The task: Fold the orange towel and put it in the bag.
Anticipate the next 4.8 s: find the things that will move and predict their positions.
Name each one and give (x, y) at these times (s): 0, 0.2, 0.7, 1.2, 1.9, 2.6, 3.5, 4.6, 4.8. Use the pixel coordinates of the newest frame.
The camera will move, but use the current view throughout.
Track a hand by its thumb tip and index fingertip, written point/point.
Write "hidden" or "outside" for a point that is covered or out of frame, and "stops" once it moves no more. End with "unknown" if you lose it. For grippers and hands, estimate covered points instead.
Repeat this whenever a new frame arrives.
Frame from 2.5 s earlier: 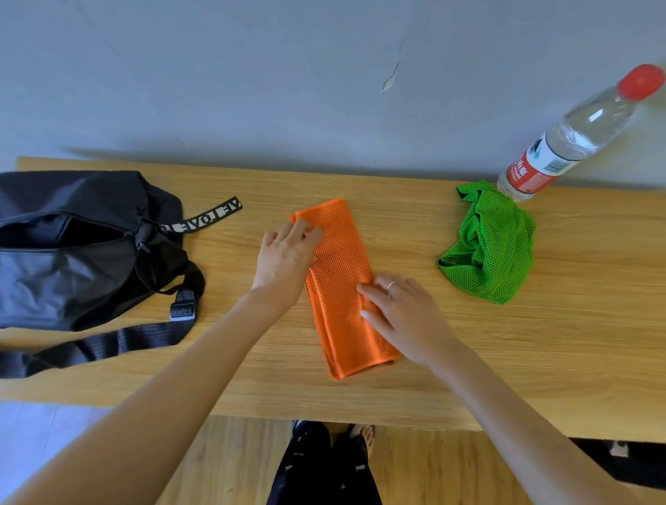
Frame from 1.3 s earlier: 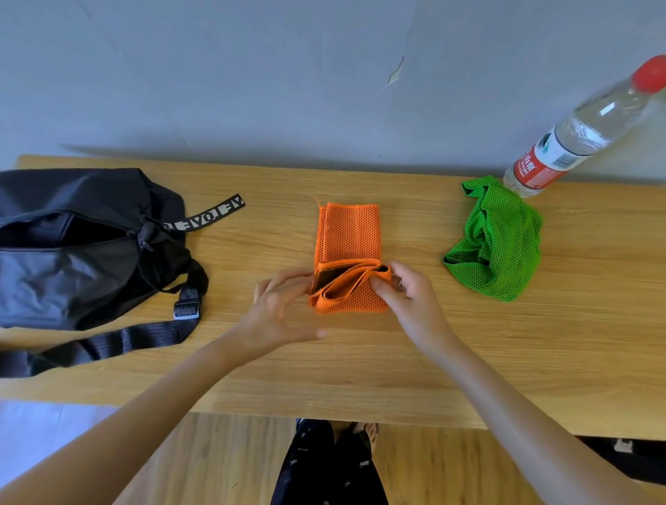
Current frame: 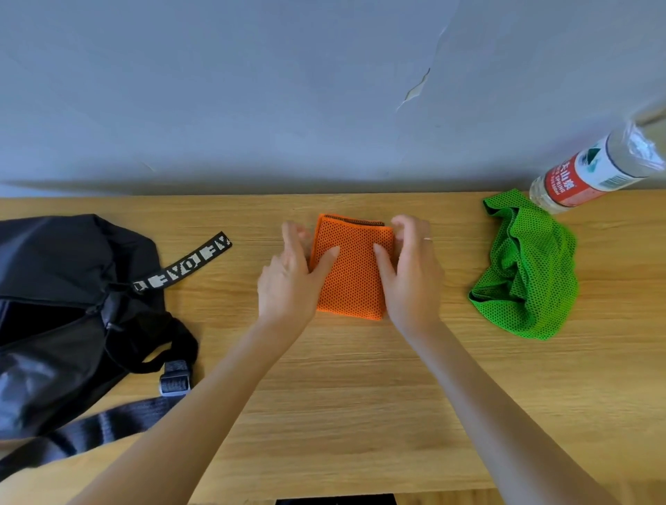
orange mesh towel: (353, 268) (348, 267) (346, 272) (337, 292) (282, 283) outside outside outside outside
black zippered bag with strap: (73, 318) (73, 318) (73, 318) (73, 318) (73, 318) (73, 318) (73, 318) (52, 319) (50, 316)
left hand: (335, 242)/(307, 233) (347, 264)/(341, 230) (344, 283)/(333, 223) (311, 286)/(267, 276) (233, 270)/(231, 248) outside outside outside outside
right hand: (378, 238)/(393, 221) (354, 267)/(358, 226) (358, 263)/(371, 232) (358, 266)/(381, 249) (325, 262)/(343, 208) outside outside outside outside

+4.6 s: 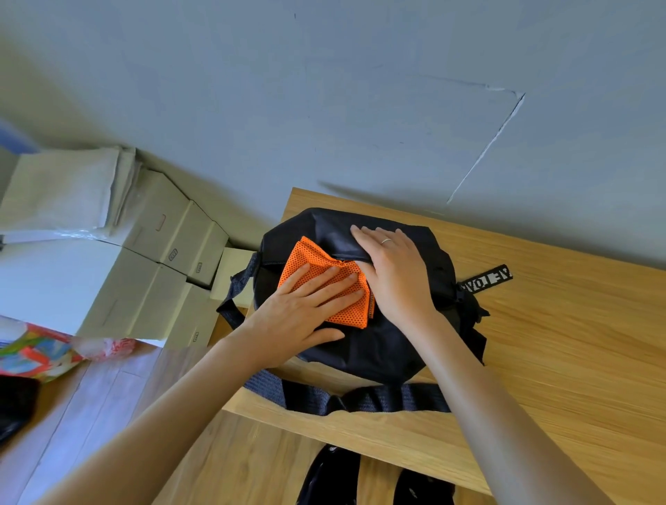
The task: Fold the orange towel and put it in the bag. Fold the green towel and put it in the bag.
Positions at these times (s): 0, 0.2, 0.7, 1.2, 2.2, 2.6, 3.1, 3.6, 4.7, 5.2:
orange mesh towel: (325, 281) (325, 280) (338, 284) (334, 282) (315, 275) (328, 275) (334, 279) (290, 269) stops
black zippered bag with strap: (356, 297) (356, 294) (361, 295) (361, 296) (360, 294) (358, 294) (352, 293) (336, 290) (327, 284) (327, 284)
left hand: (342, 329)/(355, 287) (346, 324)/(358, 283) (346, 326)/(367, 285) (310, 294)/(312, 267) (294, 311)/(296, 294) (308, 302)/(310, 282) (326, 301)/(330, 291) (450, 295)/(463, 263) outside outside
right hand: (359, 261)/(357, 227) (350, 254)/(344, 218) (349, 227)/(342, 211) (350, 269)/(348, 234) (305, 301)/(298, 284) (337, 313)/(333, 298) (356, 311)/(351, 298) (494, 311)/(488, 288) outside outside

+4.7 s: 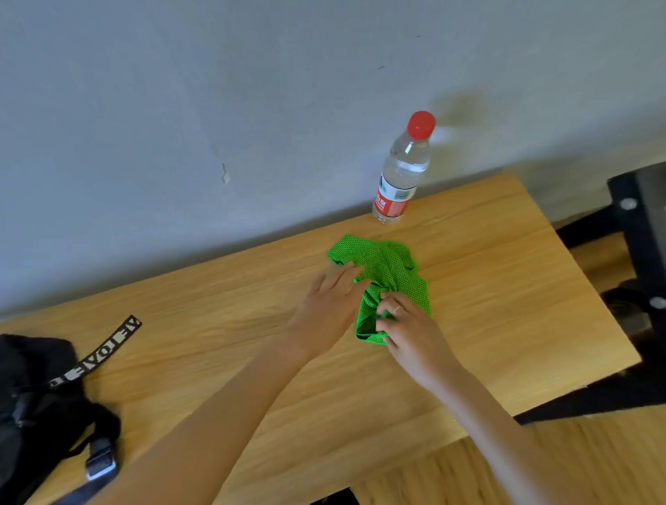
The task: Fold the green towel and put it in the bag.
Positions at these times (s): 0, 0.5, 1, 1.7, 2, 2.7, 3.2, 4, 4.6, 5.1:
green mesh towel: (385, 279) (374, 300) (307, 307) (260, 322) (250, 319) outside hidden hidden outside outside
left hand: (354, 304)/(368, 270) (325, 278)/(332, 274) (231, 297)/(245, 289) (236, 293)/(231, 306) (230, 288)/(219, 277) (152, 226)/(142, 184) outside outside outside (83, 477)/(84, 475)
right hand: (387, 346)/(383, 338) (367, 303)/(375, 286) (317, 326)/(317, 328) (254, 310)/(254, 289) (258, 290)/(249, 265) (217, 258)/(234, 254) (265, 161)/(267, 145) (298, 122)/(271, 98) (328, 434)/(324, 440) (325, 403)/(318, 399)

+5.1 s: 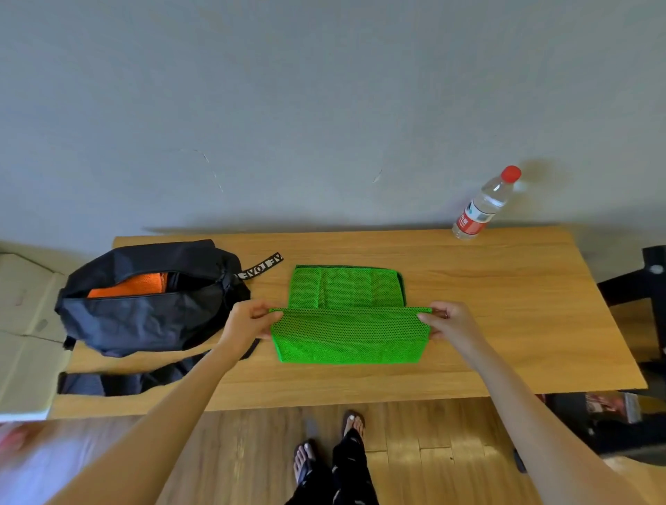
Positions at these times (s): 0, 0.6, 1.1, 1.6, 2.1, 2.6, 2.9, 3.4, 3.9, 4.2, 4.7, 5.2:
green mesh towel: (349, 318) (350, 302) (352, 301) (355, 289) (359, 287) (362, 299) (362, 302) (362, 303) (358, 276) (361, 277) (363, 298) (364, 293)
left hand: (278, 315)/(284, 312) (294, 270)/(293, 267) (321, 300)/(318, 281) (337, 306)/(332, 269) (313, 320)/(317, 301) (330, 287)/(326, 274) (320, 261)/(311, 246) (321, 258)/(315, 252) (322, 235)/(319, 223) (323, 254)/(325, 245) (319, 329)/(327, 324) (321, 314)/(327, 309)
right hand: (419, 317)/(415, 314) (402, 274)/(402, 270) (378, 294)/(378, 268) (370, 300)/(371, 274) (381, 330)/(383, 307) (369, 325)/(366, 326) (378, 268)/(375, 261) (374, 251)/(381, 243) (386, 236)/(386, 219) (398, 250)/(398, 243) (408, 318)/(398, 315) (409, 303)/(400, 303)

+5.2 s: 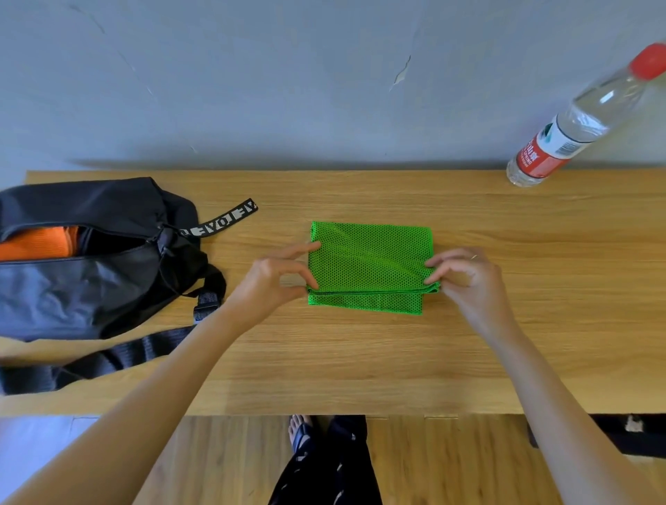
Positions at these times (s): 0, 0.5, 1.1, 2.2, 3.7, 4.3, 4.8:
green mesh towel: (370, 266) (370, 270) (369, 257) (363, 273) (367, 260) (243, 226) outside
left hand: (306, 293)/(315, 287) (308, 262)/(313, 251) (314, 236)/(312, 224) (315, 270)/(308, 231) (300, 255)/(293, 235) (171, 254)/(176, 205) outside
right hand: (438, 282)/(426, 282) (434, 263)/(424, 249) (426, 245)/(433, 235) (415, 283)/(413, 274) (418, 258)/(433, 235) (309, 237)/(293, 199) (43, 245)/(23, 204)

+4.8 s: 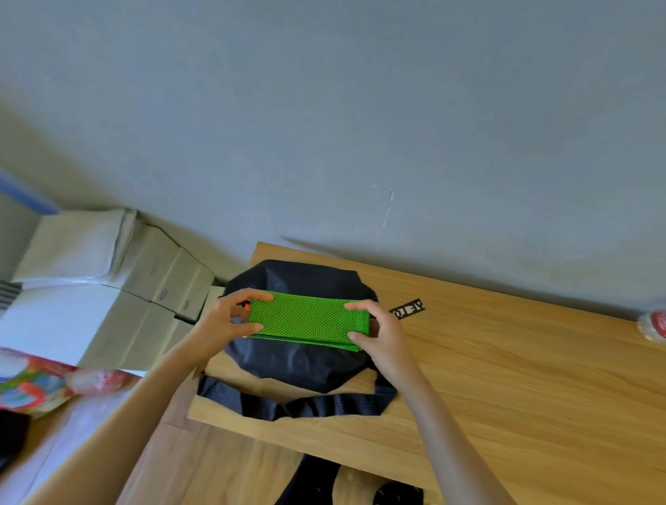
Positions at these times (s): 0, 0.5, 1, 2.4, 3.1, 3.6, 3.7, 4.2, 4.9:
green mesh towel: (308, 320) (273, 309) (275, 308) (274, 315) (275, 310) (276, 311) (275, 311) (271, 310) (279, 315)
black zippered bag with strap: (300, 328) (300, 328) (300, 328) (294, 324) (297, 325) (292, 325) (292, 326) (283, 325) (280, 327)
left hand: (262, 328)/(275, 302) (239, 319)/(249, 288) (289, 353)/(309, 321) (254, 351)/(266, 319) (230, 324)/(227, 305) (222, 330)/(222, 317) (218, 330)/(220, 319) (244, 341)/(251, 318) (253, 339)/(259, 316)
right hand: (347, 335)/(343, 307) (309, 324)/(307, 301) (337, 319)/(334, 282) (276, 276)/(274, 259) (263, 324)/(253, 312) (246, 323)/(244, 311) (243, 325)/(243, 317) (275, 335)/(280, 323) (307, 336)/(307, 324)

